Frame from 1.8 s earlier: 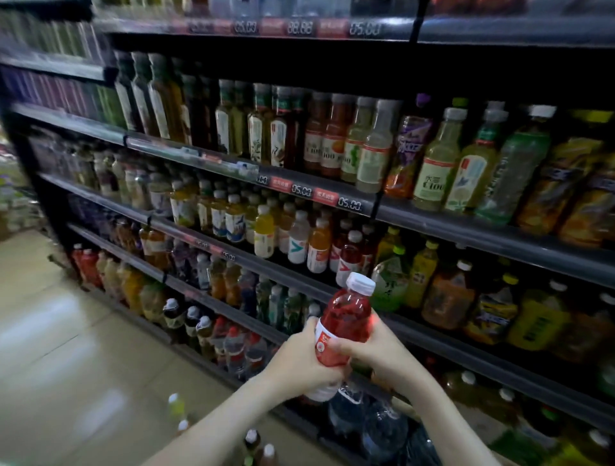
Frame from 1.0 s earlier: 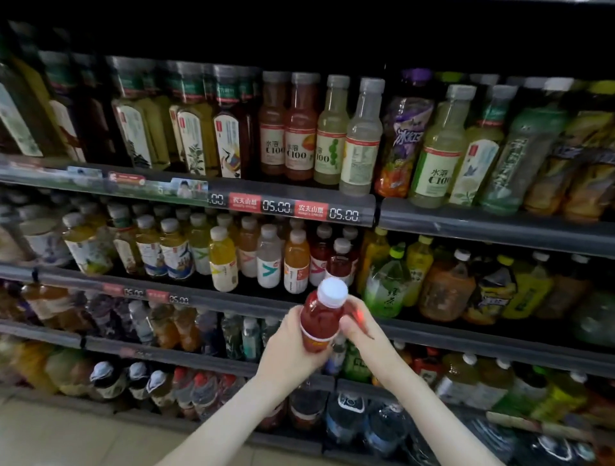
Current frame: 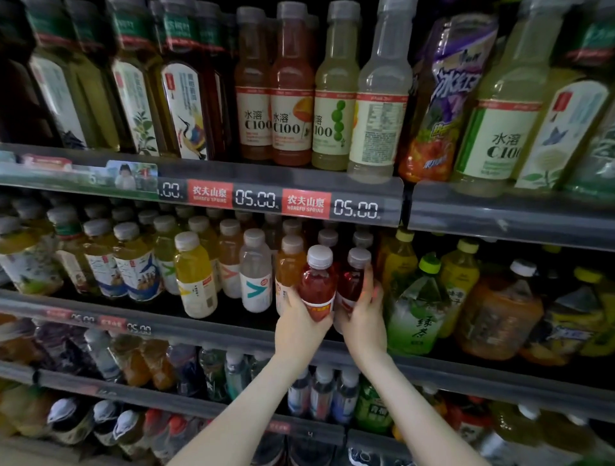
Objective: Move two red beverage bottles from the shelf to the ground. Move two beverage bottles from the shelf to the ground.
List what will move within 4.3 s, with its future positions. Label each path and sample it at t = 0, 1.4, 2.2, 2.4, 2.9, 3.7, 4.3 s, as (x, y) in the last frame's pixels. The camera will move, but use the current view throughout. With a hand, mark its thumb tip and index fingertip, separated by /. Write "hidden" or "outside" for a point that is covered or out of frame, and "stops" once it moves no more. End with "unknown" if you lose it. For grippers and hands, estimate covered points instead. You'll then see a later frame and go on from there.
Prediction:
large green tea bottle with green cap: (417, 307) (417, 307) (417, 307) (417, 307) (446, 333) (541, 395) (540, 407)
yellow drink bottle with yellow cap: (458, 283) (458, 283) (458, 283) (458, 283) (458, 283) (456, 270) (462, 283)
left hand: (334, 308)/(294, 279) (255, 294)/(262, 250) (385, 353)/(404, 293) (408, 331)/(405, 273) (430, 360)/(436, 317) (477, 311)/(482, 264) (461, 320)/(475, 296)
right hand: (337, 302)/(365, 263) (283, 291)/(279, 259) (407, 304)/(420, 259) (417, 320)/(429, 254) (447, 315)/(465, 315) (555, 345)/(581, 356) (554, 359)/(578, 369)

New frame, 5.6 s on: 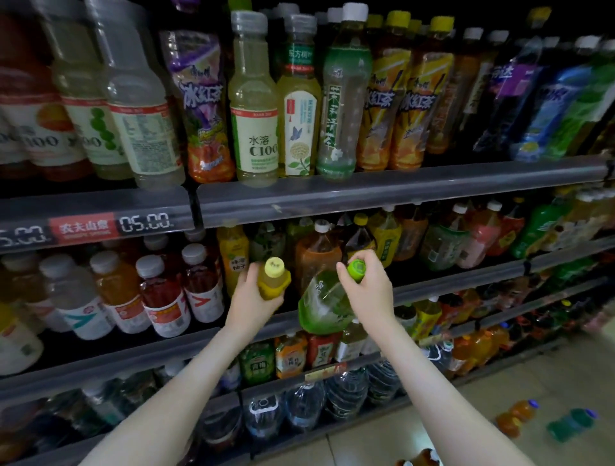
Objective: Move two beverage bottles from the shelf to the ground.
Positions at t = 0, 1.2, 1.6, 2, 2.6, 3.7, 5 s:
large green tea bottle with green cap: (329, 298) (269, 270) (274, 266) stops
yellow drink bottle with yellow cap: (274, 279) (239, 276) (233, 275) stops
large orange tea bottle with white cap: (317, 255) (317, 255) (313, 263) (316, 268) (332, 281) (437, 243) (413, 249)
left hand: (285, 291)/(265, 264) (223, 305)/(217, 263) (246, 309)/(251, 263) (269, 320)/(270, 280) (282, 334)/(284, 298) (452, 259)/(421, 230) (364, 266)/(360, 232)
right hand: (338, 262)/(349, 267) (275, 276)/(261, 238) (314, 256)/(317, 220) (307, 249)/(323, 223) (340, 259)/(348, 259) (454, 231)/(457, 223) (415, 257)/(416, 222)

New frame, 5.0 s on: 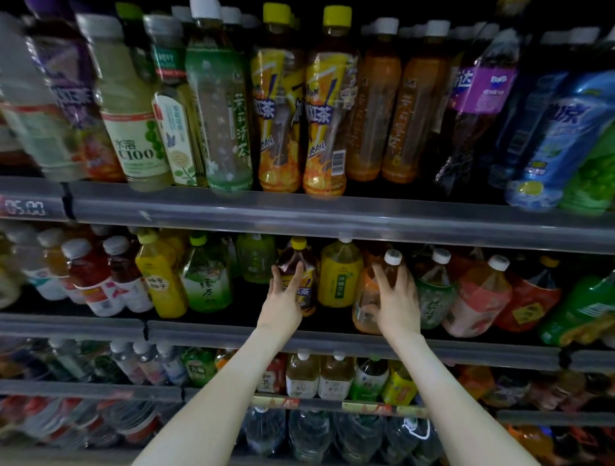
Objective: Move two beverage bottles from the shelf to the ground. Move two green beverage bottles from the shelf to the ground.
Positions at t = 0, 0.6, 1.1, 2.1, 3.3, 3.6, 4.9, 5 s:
large light green bottle with white cap: hidden outside outside outside (236, 288) (240, 289) (248, 272) (248, 272)
left hand: (295, 298)/(298, 258) (306, 403)/(313, 369) outside outside (205, 302)/(209, 261) (212, 273)/(211, 239) (268, 301)/(269, 272) (288, 298)/(291, 269)
right hand: (369, 304)/(378, 262) (368, 398)/(376, 366) outside outside (243, 252)/(254, 255) (233, 251)/(257, 245) (275, 298)/(281, 262) (293, 294)/(301, 261)

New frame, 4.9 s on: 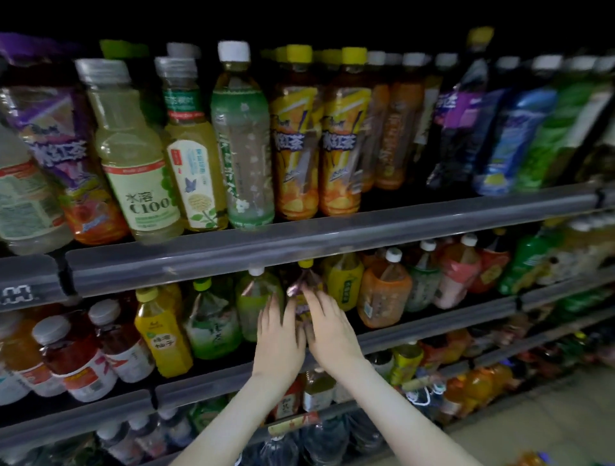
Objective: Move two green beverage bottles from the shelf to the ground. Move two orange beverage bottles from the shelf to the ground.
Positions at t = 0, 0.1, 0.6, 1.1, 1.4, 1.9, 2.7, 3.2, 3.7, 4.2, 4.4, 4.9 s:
slim orange tea bottle with white cap: outside outside outside outside outside outside (482, 414) outside (465, 136) (413, 124) (408, 134) (397, 133)
slim orange tea bottle with white cap: outside outside outside outside outside outside (502, 386) outside (508, 135) (434, 134) (432, 132) (429, 132)
left hand: (298, 325)/(292, 296) (324, 317)/(319, 288) (398, 298)/(395, 272) outside outside outside (502, 420)/(467, 383) outside/(598, 148) (492, 142)/(449, 100) (440, 115)/(387, 88) (433, 125)/(377, 96) (408, 161)/(382, 112)
right hand: (307, 320)/(304, 284) (330, 311)/(329, 278) (434, 297)/(426, 266) outside outside outside (492, 411)/(494, 384) outside (487, 150)/(509, 120) (431, 129)/(441, 111) (422, 156)/(460, 106) (413, 165)/(469, 105)

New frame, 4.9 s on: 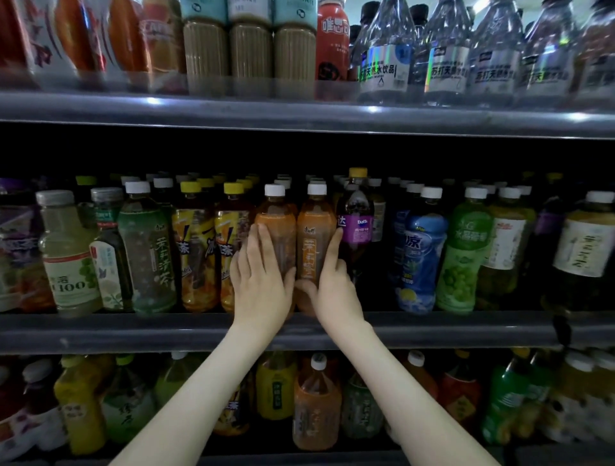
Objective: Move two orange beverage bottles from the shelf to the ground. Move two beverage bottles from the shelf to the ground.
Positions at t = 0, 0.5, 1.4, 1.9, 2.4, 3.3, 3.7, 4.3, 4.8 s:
yellow tea bottle with white label: (583, 253) (583, 253) (583, 253) (583, 253) (584, 250) (576, 239) (540, 258) (475, 255) (426, 244)
left hand: (293, 270)/(256, 228) (359, 287)/(356, 245) (469, 262)/(436, 219) (482, 282)/(456, 228) (482, 272)/(467, 232) (455, 268)/(419, 221) (468, 260)/(447, 230) (477, 306)/(477, 250) (378, 227)/(368, 178)
right hand: (298, 274)/(344, 226) (377, 284)/(399, 241) (483, 265)/(532, 219) (492, 265)/(522, 224) (557, 257)/outside (543, 258)/(592, 213) (514, 275)/(539, 226) (451, 289)/(466, 248) (400, 259)/(427, 229)

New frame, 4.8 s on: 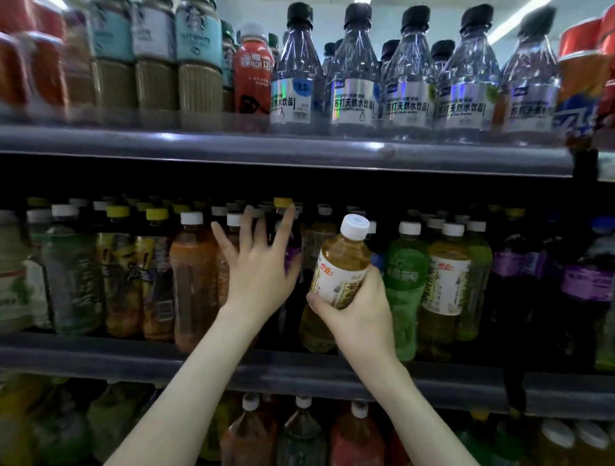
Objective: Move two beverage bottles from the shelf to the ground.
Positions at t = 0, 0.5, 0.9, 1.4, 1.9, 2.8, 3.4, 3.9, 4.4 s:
yellow tea bottle with white label: (336, 282) (318, 277) (318, 275) (319, 269) (315, 269) (324, 271) stops
dark soda bottle with purple label and yellow cap: (286, 261) (275, 264) (257, 287) (245, 292) (206, 265) (260, 267) (253, 274) (183, 294) (227, 305)
yellow tea bottle with white label: (444, 290) (444, 290) (444, 290) (444, 290) (444, 290) (444, 284) (472, 284) (287, 275) (269, 275)
left hand: (296, 259)/(286, 208) (295, 272)/(286, 218) (280, 300)/(261, 248) (269, 303)/(233, 260) (234, 280)/(176, 231) (286, 273)/(247, 224) (283, 279)/(238, 223) (211, 298)/(156, 236) (255, 317)/(222, 244)
right hand: (305, 296)/(343, 265) (297, 300)/(332, 239) (306, 316)/(319, 248) (310, 351)/(311, 275) (312, 318)/(299, 260) (434, 277)/(460, 229) (437, 282)/(494, 234) (270, 268)/(307, 227) (277, 270)/(302, 234)

